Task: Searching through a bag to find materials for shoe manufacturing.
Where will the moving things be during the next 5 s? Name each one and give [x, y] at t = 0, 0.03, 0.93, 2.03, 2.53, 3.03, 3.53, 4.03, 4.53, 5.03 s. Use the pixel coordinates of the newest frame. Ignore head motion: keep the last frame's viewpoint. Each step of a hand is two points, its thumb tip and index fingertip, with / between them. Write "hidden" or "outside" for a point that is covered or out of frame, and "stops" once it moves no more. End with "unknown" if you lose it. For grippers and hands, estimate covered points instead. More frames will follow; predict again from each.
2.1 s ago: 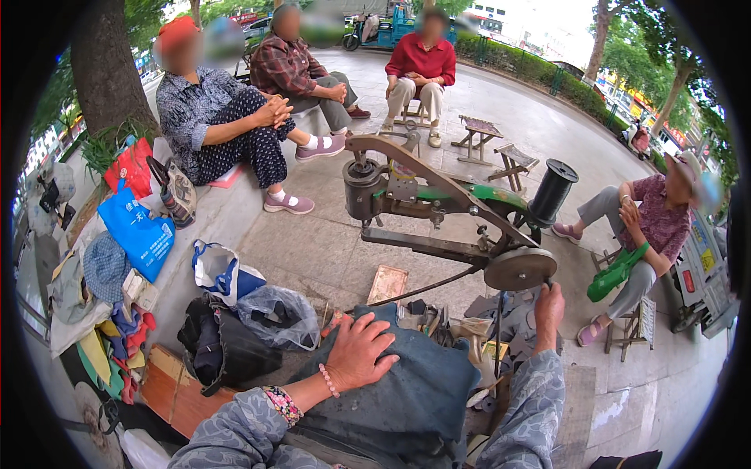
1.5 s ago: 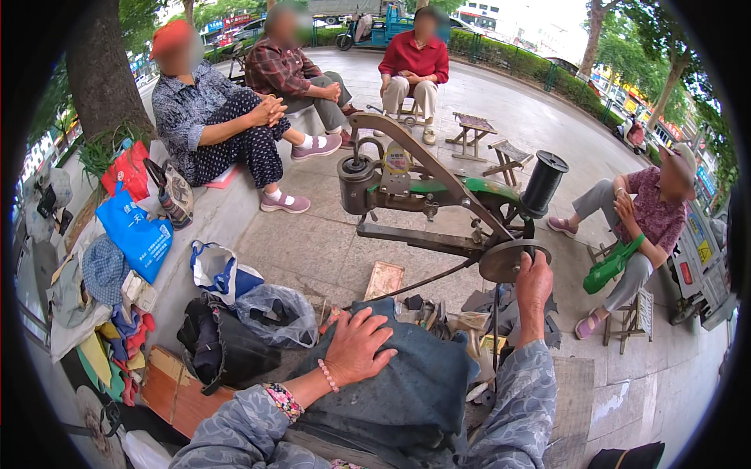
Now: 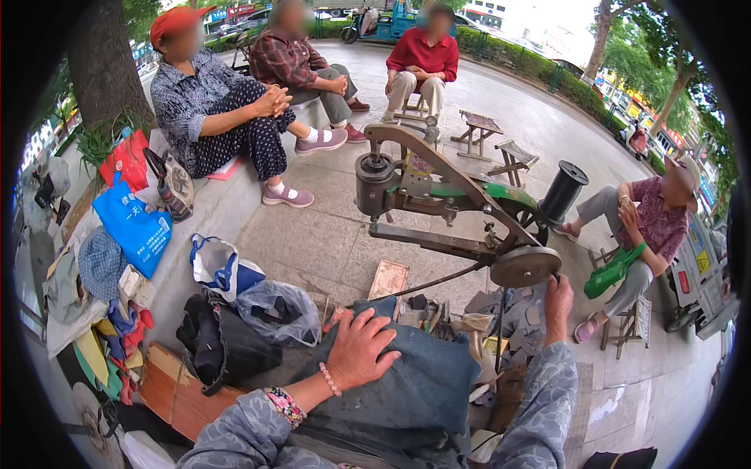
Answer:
blue denim cloth: [405, 389] [405, 389] [405, 389] [405, 389] [405, 389] [405, 389] [405, 389] [405, 389] [420, 388] [426, 404]
left hand: [396, 355]/[392, 333] [397, 356]/[393, 334] [403, 353]/[401, 333] [402, 352]/[402, 332] [391, 349]/[393, 328] [390, 350]/[392, 330] [402, 354]/[401, 333] [429, 373]/[431, 350] [451, 389]/[457, 367] [440, 388]/[439, 379]
right hand: [550, 277]/[556, 281] [549, 282]/[554, 286] [497, 291]/[504, 291] [500, 267]/[510, 268] [483, 273]/[493, 274] [481, 270]/[492, 272] [494, 270]/[505, 267] [489, 323]/[495, 316] [500, 367]/[505, 362] [486, 378]/[492, 369]

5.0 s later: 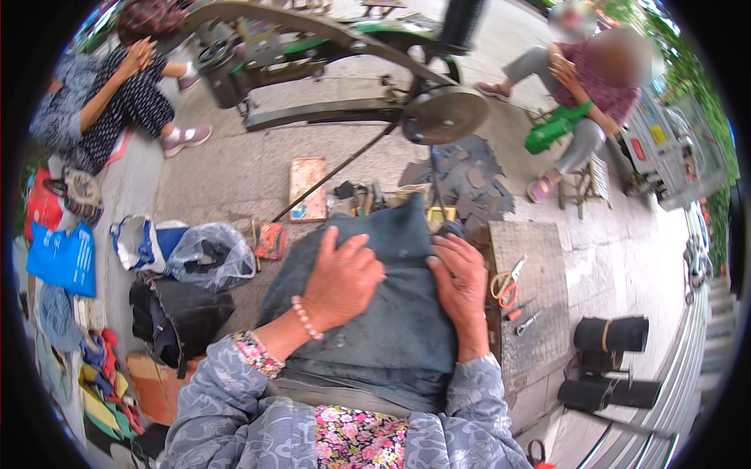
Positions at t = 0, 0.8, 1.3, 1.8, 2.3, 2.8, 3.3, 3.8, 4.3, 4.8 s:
blue denim cloth: [375, 307] [342, 315] [330, 312] [364, 295] [340, 300] stops
left hand: [380, 286]/[376, 275] [344, 365]/[330, 359] [345, 363]/[334, 355] [352, 364]/[354, 346] [324, 353]/[319, 321] [220, 276]/[221, 272] [211, 258]/[212, 260] [220, 291]/[217, 287] [214, 304]/[211, 298] [214, 293]/[212, 292]
right hand: [432, 261]/[436, 249] [412, 332]/[419, 318] [427, 336]/[439, 324] [556, 268]/[567, 257] [391, 238]/[395, 222] [419, 241]/[423, 226] [442, 240]/[444, 231] [436, 241]/[441, 230] [431, 239]/[432, 227] [433, 238]/[435, 226]

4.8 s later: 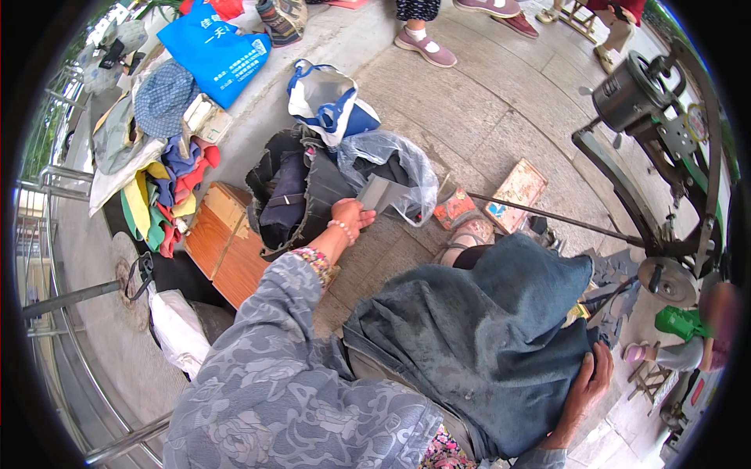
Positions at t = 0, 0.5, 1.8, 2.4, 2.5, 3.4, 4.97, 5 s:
blue denim cloth: [481, 338] [481, 338] [481, 338] [481, 338] [481, 338] [481, 338] [475, 307] [476, 307]
left hand: [360, 205]/[357, 200] [393, 205]/[392, 203] unknown
right hand: [591, 357]/[597, 348] [592, 346]/[595, 336] [583, 346]/[593, 336] [586, 346]/[595, 337] [584, 348]/[593, 337] [551, 371]/[577, 339] [479, 298]/[486, 276] [478, 298]/[484, 278]

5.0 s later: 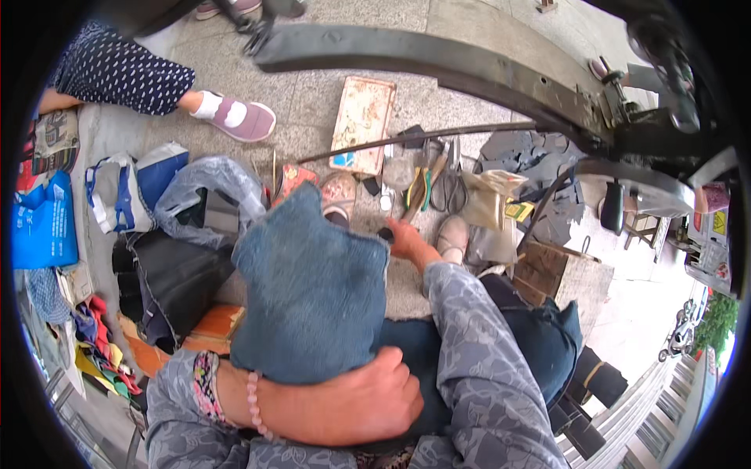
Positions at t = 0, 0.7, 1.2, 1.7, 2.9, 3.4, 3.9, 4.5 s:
blue denim cloth: [352, 314] [395, 349] stops
dark rectangular rubber patch: [385, 234] [483, 401] [390, 396] [443, 377] [177, 244] [206, 199] hidden hidden
left hand: [392, 412]/[390, 406] [432, 438]/[441, 372] [349, 378]/[370, 357] [393, 397]/[412, 372] [161, 259]/[165, 246] [225, 229]/[214, 217] [232, 214]/[235, 207] [245, 209]/[253, 195]
right hand: [389, 249]/[386, 224] [500, 408]/[516, 385] [400, 407]/[416, 360] [496, 363]/[507, 330] [530, 265]/[521, 252] [546, 277]/[537, 263] [565, 298]/[554, 286] [567, 302]/[555, 289]

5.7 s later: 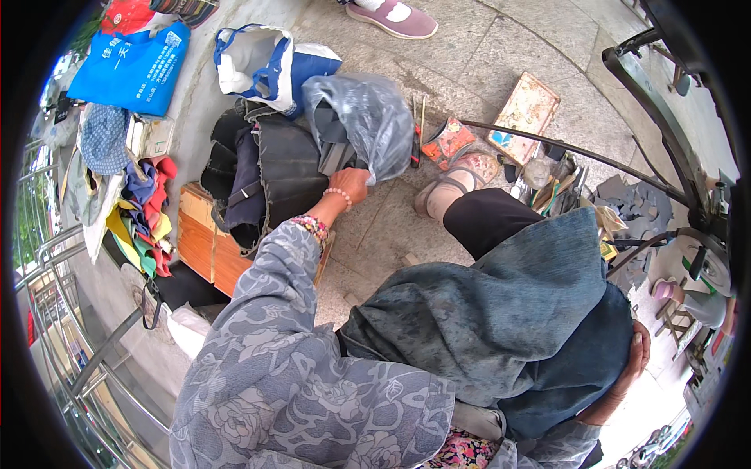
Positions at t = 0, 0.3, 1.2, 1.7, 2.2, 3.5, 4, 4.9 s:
translucent plastic bag of scraps: [361, 127] [372, 152] [381, 162] [375, 164] [380, 160] [366, 159] stops
small red tin box: [448, 144] [448, 144] [448, 144] [448, 144] [448, 144] [449, 139] [457, 136] [539, 367]
rectangular tin lid: [447, 140] [447, 140] [447, 140] [447, 140] [447, 140] [450, 134] [457, 132] [544, 362]
left hand: [362, 183]/[366, 181] [375, 219]/[377, 216] [450, 170]/[450, 144] [361, 108]/[375, 94] [381, 159]/[374, 119] [445, 170]/[442, 139] [451, 156]/[437, 106] [509, 375]/[573, 352]
right hand: [639, 335]/[632, 324] [639, 335]/[631, 322] [644, 327]/[637, 314] [645, 330]/[637, 315] [644, 337]/[636, 323] [617, 365]/[624, 351] [617, 363]/[620, 350] [507, 373]/[573, 313]

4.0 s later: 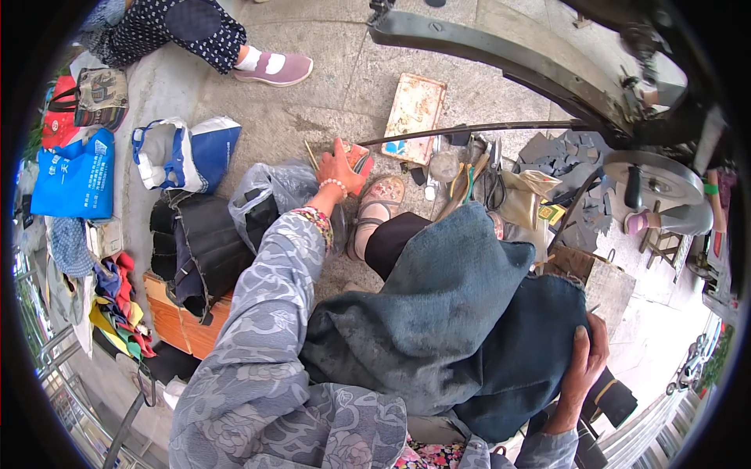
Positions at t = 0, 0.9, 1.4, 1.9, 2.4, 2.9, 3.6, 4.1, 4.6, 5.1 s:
small red tin box: [357, 162] [469, 369] [475, 380] [478, 380] [457, 368] [470, 369] [474, 377] [485, 379] [479, 388] [487, 381]
rectangular tin lid: [356, 157] [471, 358] [476, 369] [480, 367] [427, 385] [392, 376] [395, 407] [376, 383] [377, 374] [434, 343]
left hand: [358, 181]/[333, 140] [445, 378]/[497, 343] [476, 394]/[511, 360] [467, 396]/[501, 372] [460, 427]/[483, 361] [430, 380]/[440, 313] [419, 425]/[439, 343] [377, 414]/[411, 317] [369, 404]/[393, 327] [427, 354]/[455, 325]
right hand: [582, 330]/[584, 315] [446, 376]/[498, 298] [443, 367]/[494, 309] [441, 378]/[493, 324] [448, 382]/[499, 324] [457, 391]/[515, 317] [513, 382]/[523, 329] [523, 382]/[530, 329] [513, 392]/[527, 332] [525, 383]/[526, 330]

